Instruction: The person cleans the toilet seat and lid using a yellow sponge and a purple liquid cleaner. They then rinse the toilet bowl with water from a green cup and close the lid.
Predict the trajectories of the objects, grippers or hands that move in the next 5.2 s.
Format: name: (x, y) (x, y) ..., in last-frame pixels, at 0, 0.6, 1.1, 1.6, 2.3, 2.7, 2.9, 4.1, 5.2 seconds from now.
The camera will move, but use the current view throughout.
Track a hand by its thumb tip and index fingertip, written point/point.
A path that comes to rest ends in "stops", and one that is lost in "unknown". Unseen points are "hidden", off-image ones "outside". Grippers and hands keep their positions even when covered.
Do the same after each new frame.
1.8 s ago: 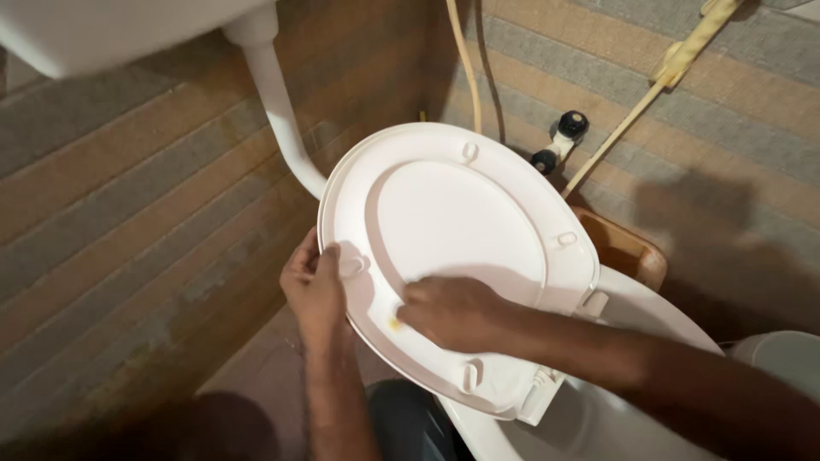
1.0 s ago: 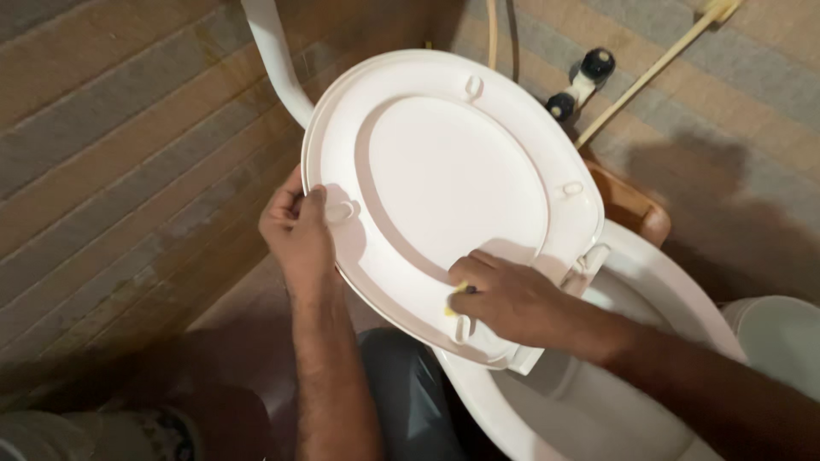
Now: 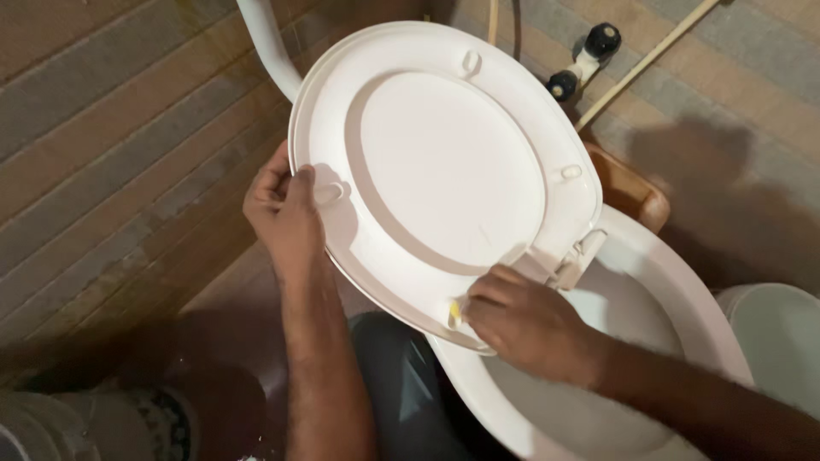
white toilet seat with hinged lid: (445, 182) (443, 178) (446, 183) (446, 186) (436, 178) (443, 182) (449, 189) (434, 179) (551, 239)
yellow scrub sponge: (457, 311) (456, 313) (439, 302) (459, 314) (485, 331) (483, 338) (459, 316) hidden outside
left hand: (306, 168)/(299, 140) (303, 169)/(294, 140) (306, 175)/(295, 148) (308, 174)/(295, 145) (304, 170)/(294, 141) (312, 172)/(303, 146) (308, 179)/(298, 156) (321, 171)/(303, 148) (339, 201)/(335, 251)
right hand: (472, 329)/(468, 315) (486, 338)/(465, 319) (457, 318)/(452, 311) (456, 334)/(446, 333) (522, 349)/(509, 341) (512, 361)/(500, 347) (465, 357)/(454, 345) (435, 54)/(432, 60) outside

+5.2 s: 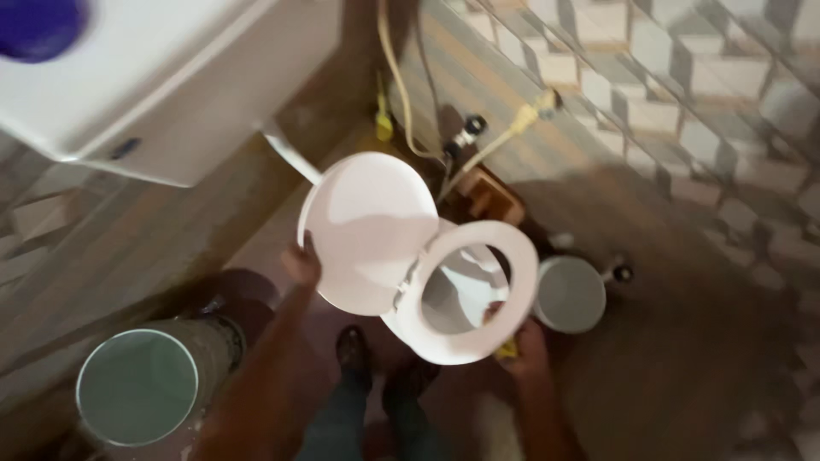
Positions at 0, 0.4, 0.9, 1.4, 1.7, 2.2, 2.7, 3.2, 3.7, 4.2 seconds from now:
white toilet seat with hinged lid: (404, 256) (403, 256) (389, 243) (395, 234) (406, 249) (422, 229) stops
yellow scrub sponge: (506, 343) (522, 389) (486, 395) (489, 377) (472, 382) (402, 357) (203, 162) outside hidden hidden
left hand: (306, 226)/(304, 250) (303, 222)/(307, 234) (305, 206)/(307, 214) (324, 249)/(303, 233) (326, 270)/(299, 251) (285, 349)/(268, 314) (129, 385)/(128, 357) outside outside outside
right hand: (512, 301)/(493, 299) (532, 342)/(519, 343) (492, 349)/(490, 360) (492, 347)/(516, 351) (464, 340)/(467, 345) (401, 328)/(399, 325) (204, 183)/(202, 139) outside (173, 300)/(171, 275) (261, 378)/(264, 361)

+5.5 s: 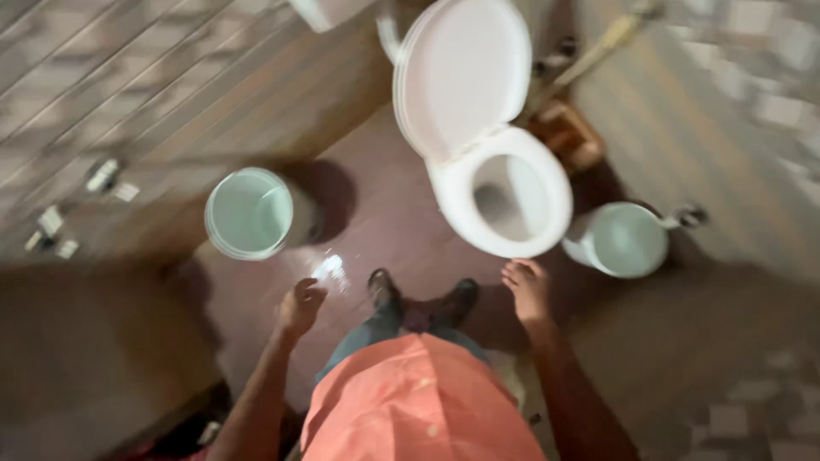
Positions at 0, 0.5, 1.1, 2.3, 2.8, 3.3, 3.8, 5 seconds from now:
green plastic mug: hidden hidden (348, 370) (357, 363) (308, 348) (209, 196) (256, 171) (235, 145)
beige bathroom door: hidden outside outside (252, 407) (252, 407) (252, 407) hidden hidden
left hand: (323, 290)/(315, 278) (243, 333)/(239, 332) (254, 387)/(250, 388) (374, 357)/(375, 361) (339, 363)/(326, 362) (253, 234)/(248, 225) (265, 177)/(257, 178) (244, 186)/(250, 177)
right hand: (514, 263)/(514, 258) (465, 232)/(464, 228) (448, 258)/(448, 252) (438, 275)/(440, 275) (430, 262)/(429, 262) (355, 226)/(356, 227) (355, 237)/(355, 238) (370, 138)/(349, 137)

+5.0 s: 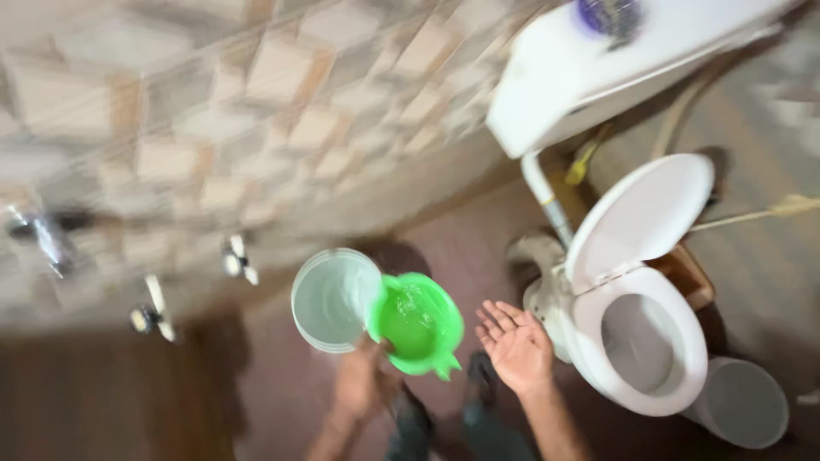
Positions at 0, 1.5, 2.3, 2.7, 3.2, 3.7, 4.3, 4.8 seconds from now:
white toilet seat with hinged lid: (637, 275) (637, 275) (637, 275) (637, 275) (637, 275) (637, 275) (699, 283) (712, 286)
green plastic mug: (415, 324) (756, 256) (700, 356) outside outside outside (772, 326) (790, 358)
left hand: (387, 348)/(391, 334) (722, 297)/(667, 257) (636, 385)/(616, 352) outside/(584, 444) outside (581, 330)/(561, 302) (607, 189)/(583, 175) (640, 192)/(609, 187)
right hand: (528, 313)/(501, 304) (663, 192)/(651, 214) (706, 338)/(710, 343) outside outside outside (738, 378)/(751, 357) (761, 388)/(768, 364)

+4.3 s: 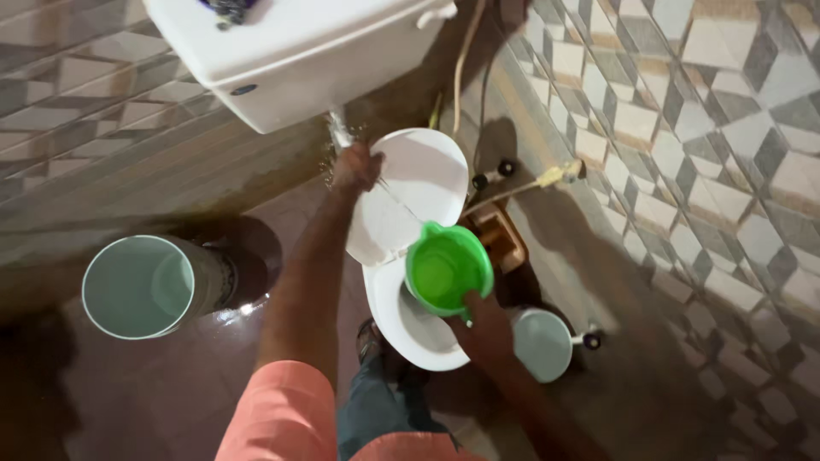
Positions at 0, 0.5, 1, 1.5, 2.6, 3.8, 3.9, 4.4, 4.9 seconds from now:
white toilet seat with hinged lid: (410, 237) (414, 244) (412, 246) (419, 244) (422, 259) stops
green plastic mug: (448, 270) (465, 299) (489, 302) (523, 414) (476, 401) (490, 446) (490, 449) (489, 382) (509, 433)
left hand: (381, 154)/(361, 142) (407, 155)/(386, 152) (403, 158)/(390, 156) (345, 213)/(330, 196) (432, 357)/(430, 341) (483, 340)/(465, 336) (482, 338)/(465, 339) (478, 328)/(466, 325) (494, 349)/(461, 303)
right hand: (446, 318)/(463, 299) (469, 324)/(487, 303) (480, 341)/(498, 328) (521, 446)/(535, 431) (481, 441)/(490, 423) outside outside (484, 407)/(506, 399) outside/(521, 451)

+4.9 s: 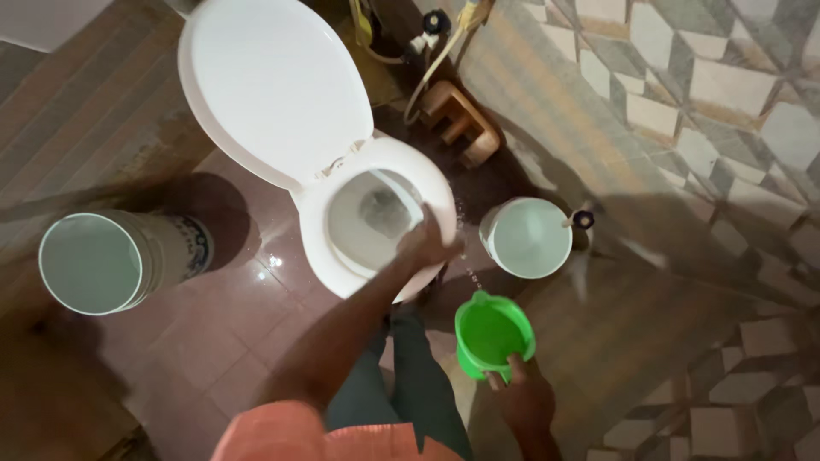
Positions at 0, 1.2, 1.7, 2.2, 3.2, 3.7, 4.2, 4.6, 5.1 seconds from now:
white toilet seat with hinged lid: (318, 143) (347, 221) (364, 182) (324, 153) (280, 159) (278, 159) (272, 178) (280, 179) (306, 172)
green plastic mug: (493, 337) (472, 352) (364, 258) (343, 261) (328, 288) (488, 293) (414, 239) (487, 292) (427, 198)
left hand: (464, 247)/(419, 201) (308, 158)/(305, 156) (303, 167)/(280, 158) (271, 146)/(274, 150) (210, 194)/(226, 201) (195, 198)/(214, 204) (207, 205)/(222, 214) (206, 207)/(220, 211) (235, 168)/(241, 175)
right hand: (489, 372)/(510, 354) (478, 387)/(488, 353) (371, 289)/(390, 261) (352, 302)/(368, 278) (350, 339)/(370, 293) (489, 314)/(509, 283) (423, 278)/(440, 240) (484, 306)/(499, 279) (422, 230)/(445, 207)

